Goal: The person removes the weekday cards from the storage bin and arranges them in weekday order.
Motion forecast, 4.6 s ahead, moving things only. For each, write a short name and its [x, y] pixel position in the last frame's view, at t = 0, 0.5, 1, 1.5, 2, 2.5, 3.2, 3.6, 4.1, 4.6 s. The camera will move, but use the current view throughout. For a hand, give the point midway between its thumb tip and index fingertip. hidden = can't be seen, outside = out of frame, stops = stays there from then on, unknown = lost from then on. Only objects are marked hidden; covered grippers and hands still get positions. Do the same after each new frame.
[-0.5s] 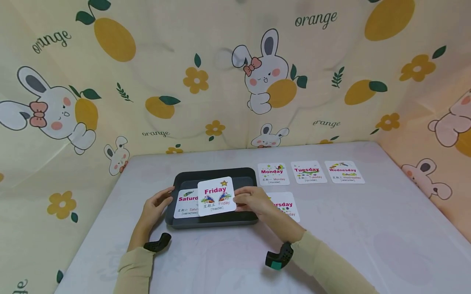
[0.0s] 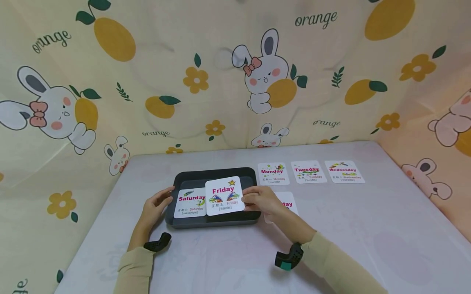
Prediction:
white Friday flashcard: [224, 196] [232, 194] [242, 194] [251, 193] [261, 191] [271, 190] [284, 191] [290, 192] [299, 195] [307, 197]
right hand: [245, 197] [254, 195] [263, 195] [272, 194] [282, 192] [291, 193] [304, 195] [310, 196] [319, 198] [327, 200]

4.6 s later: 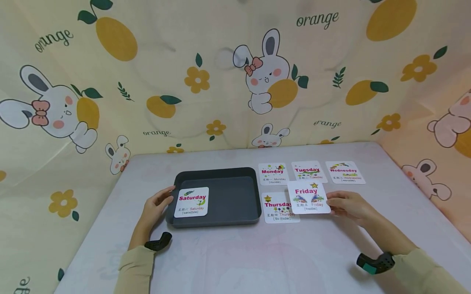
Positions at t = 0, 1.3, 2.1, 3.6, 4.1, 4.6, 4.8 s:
white Friday flashcard: [308, 197] hidden [322, 205] stops

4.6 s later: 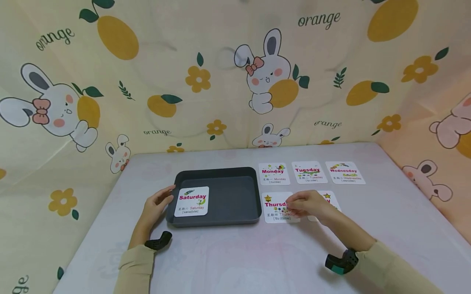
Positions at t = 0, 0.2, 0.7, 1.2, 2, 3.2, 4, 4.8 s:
right hand: [290, 205] [285, 205] [274, 206] [261, 205] [240, 202] [217, 200] [216, 199] [207, 200]

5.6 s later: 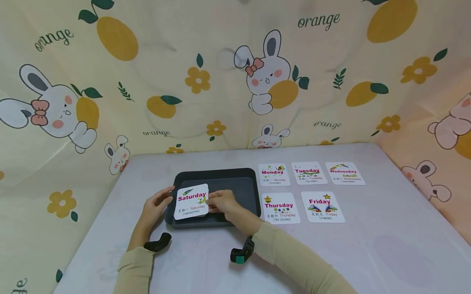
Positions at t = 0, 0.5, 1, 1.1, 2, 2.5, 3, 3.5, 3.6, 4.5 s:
white Saturday flashcard: [192, 202] [195, 201] [200, 201] [201, 202] [217, 197] [228, 196] [240, 196] [253, 195] [257, 195] [280, 193]
right hand: [210, 200] [214, 200] [220, 200] [220, 200] [237, 197] [249, 196] [261, 195] [273, 195] [277, 195] [299, 193]

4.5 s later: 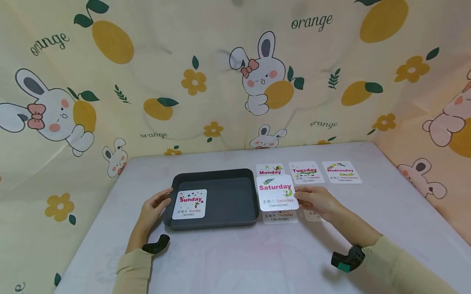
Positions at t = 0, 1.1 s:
white Saturday flashcard: [277, 193] [308, 186]
right hand: [296, 192] [325, 187]

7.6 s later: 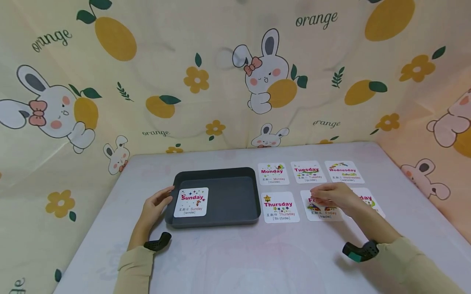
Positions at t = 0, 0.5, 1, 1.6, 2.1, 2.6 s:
right hand: [314, 193] [297, 194] [281, 195] [261, 195] [243, 195] [231, 193]

